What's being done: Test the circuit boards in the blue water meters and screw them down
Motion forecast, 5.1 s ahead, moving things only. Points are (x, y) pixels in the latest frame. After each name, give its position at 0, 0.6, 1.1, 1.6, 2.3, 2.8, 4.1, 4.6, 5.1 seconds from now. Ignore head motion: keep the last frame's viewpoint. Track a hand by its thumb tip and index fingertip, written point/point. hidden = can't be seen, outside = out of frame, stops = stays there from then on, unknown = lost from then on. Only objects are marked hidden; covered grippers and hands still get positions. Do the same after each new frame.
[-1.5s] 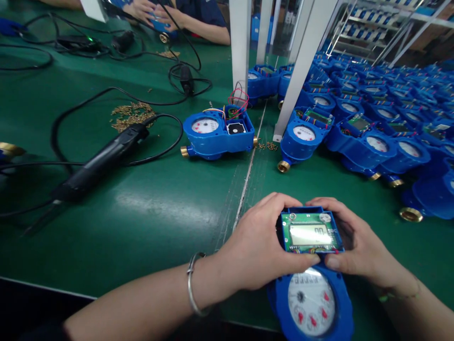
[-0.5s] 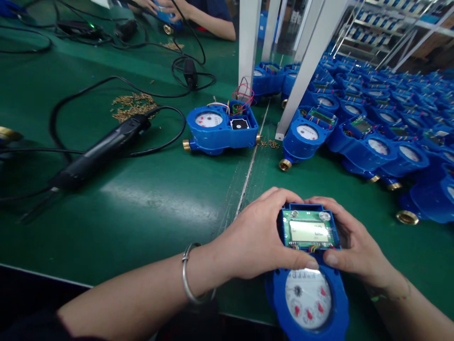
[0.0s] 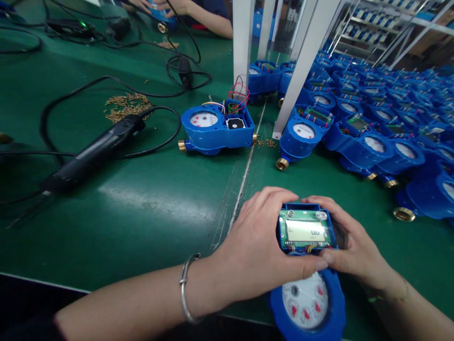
blue water meter: (306, 282) (310, 279) (307, 276) (320, 277) (314, 274) (309, 272) (313, 281) (308, 281) (306, 281)
green LCD circuit board in blue tray: (306, 229) (307, 228) (297, 219) (301, 211) (298, 214) (300, 216) (319, 232) (319, 233) (316, 239)
left hand: (321, 264)/(301, 202) (306, 249)/(305, 206) (293, 240)/(289, 198) (306, 238)/(292, 189) (305, 241)/(289, 189) (306, 245)/(293, 191) (318, 269)/(315, 207) (326, 268)/(314, 211) (325, 275)/(317, 212)
right hand: (322, 256)/(310, 205) (336, 262)/(311, 204) (318, 255)/(313, 188) (313, 244)/(317, 230) (308, 233)/(303, 227) (302, 233)/(298, 223) (303, 247)/(302, 224) (309, 247)/(307, 218) (313, 248)/(313, 222)

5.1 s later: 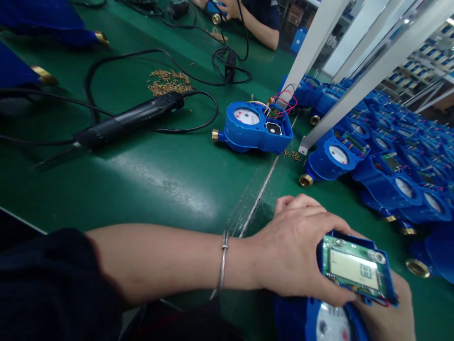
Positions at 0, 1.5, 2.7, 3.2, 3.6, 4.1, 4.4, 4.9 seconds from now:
blue water meter: (325, 311) (326, 309) (327, 310) (331, 300) (337, 300) stops
green LCD circuit board in blue tray: (353, 269) (361, 273) (360, 267) (348, 249) (343, 247) (352, 251) stops
left hand: (361, 313)/(356, 240) (369, 317)/(374, 242) (358, 302)/(357, 242) (334, 266)/(347, 223) (333, 266)/(349, 224) (334, 268)/(350, 224) (337, 269)/(349, 224) (340, 269)/(352, 225)
right hand: (340, 277)/(338, 248) (343, 293)/(348, 239) (344, 285)/(352, 243) (334, 262)/(342, 252) (342, 275)/(353, 246) (382, 285)/(392, 266) (385, 288)/(404, 264) (364, 282)/(403, 265)

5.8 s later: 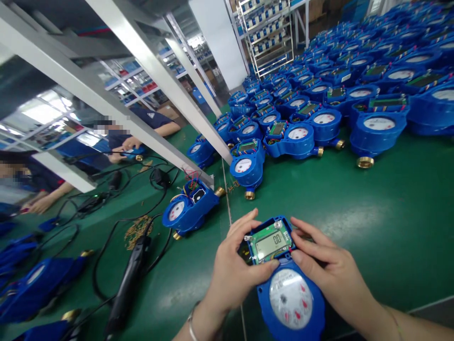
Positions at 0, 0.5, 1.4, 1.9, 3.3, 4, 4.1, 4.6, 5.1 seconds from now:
blue water meter: (287, 284) (287, 284) (287, 284) (287, 284) (274, 271) (278, 289) (280, 289) (280, 287) (280, 282)
green LCD circuit board in blue tray: (271, 242) (275, 239) (268, 241) (272, 241) (266, 256) (265, 256) (267, 254) (267, 253) (268, 248)
left hand: (277, 260)/(264, 228) (281, 258)/(269, 222) (277, 259)/(262, 224) (282, 262)/(266, 225) (246, 271)/(254, 249) (253, 267)/(255, 247) (255, 268)/(253, 248) (255, 265)/(251, 248) (254, 258)/(255, 244)
right hand: (295, 256)/(287, 236) (306, 255)/(294, 235) (296, 250)/(285, 237) (307, 254)/(293, 231) (281, 264)/(270, 233) (278, 269)/(263, 235) (280, 269)/(265, 234) (283, 268)/(265, 224) (285, 250)/(263, 222)

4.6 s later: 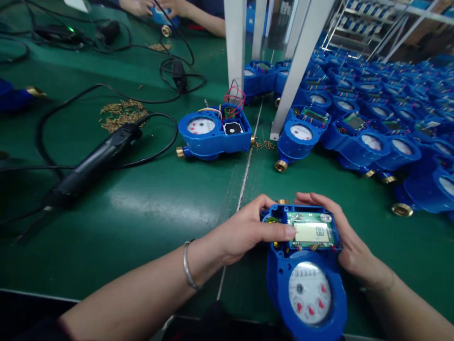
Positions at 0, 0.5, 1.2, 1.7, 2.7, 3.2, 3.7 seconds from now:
left hand: (301, 235)/(279, 213) (298, 227)/(281, 212) (300, 230)/(281, 213) (301, 232)/(282, 214) (305, 231)/(284, 214) (305, 229)/(285, 214) (304, 227)/(283, 212)
right hand: (339, 256)/(311, 200) (337, 239)/(314, 198) (324, 247)/(319, 243) (326, 243)/(324, 248) (325, 250)/(323, 246) (324, 247)/(318, 241) (345, 244)/(348, 224)

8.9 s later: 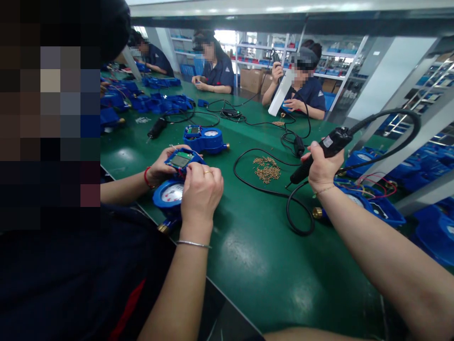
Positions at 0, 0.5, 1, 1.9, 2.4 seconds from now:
black corded electric screwdriver: (319, 155) (384, 124) outside outside outside
right hand: (314, 142)/(324, 143) (399, 96)/(395, 107) unknown

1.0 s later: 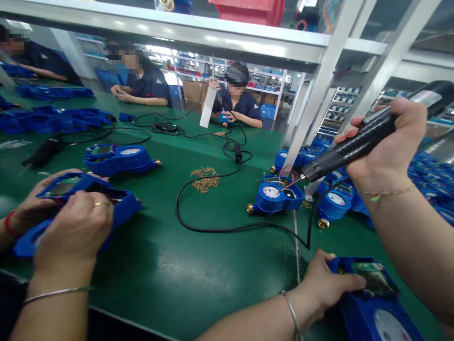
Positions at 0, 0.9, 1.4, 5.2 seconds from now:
blue water meter: (372, 305) (381, 298) (380, 298) (383, 303)
green LCD circuit board in blue tray: (372, 278) (374, 266) stops
black corded electric screwdriver: (372, 133) (442, 214) (431, 219) hidden
left hand: (373, 290)/(343, 265) (372, 271)/(343, 254) stops
right hand: (402, 104)/(377, 112) outside outside unknown

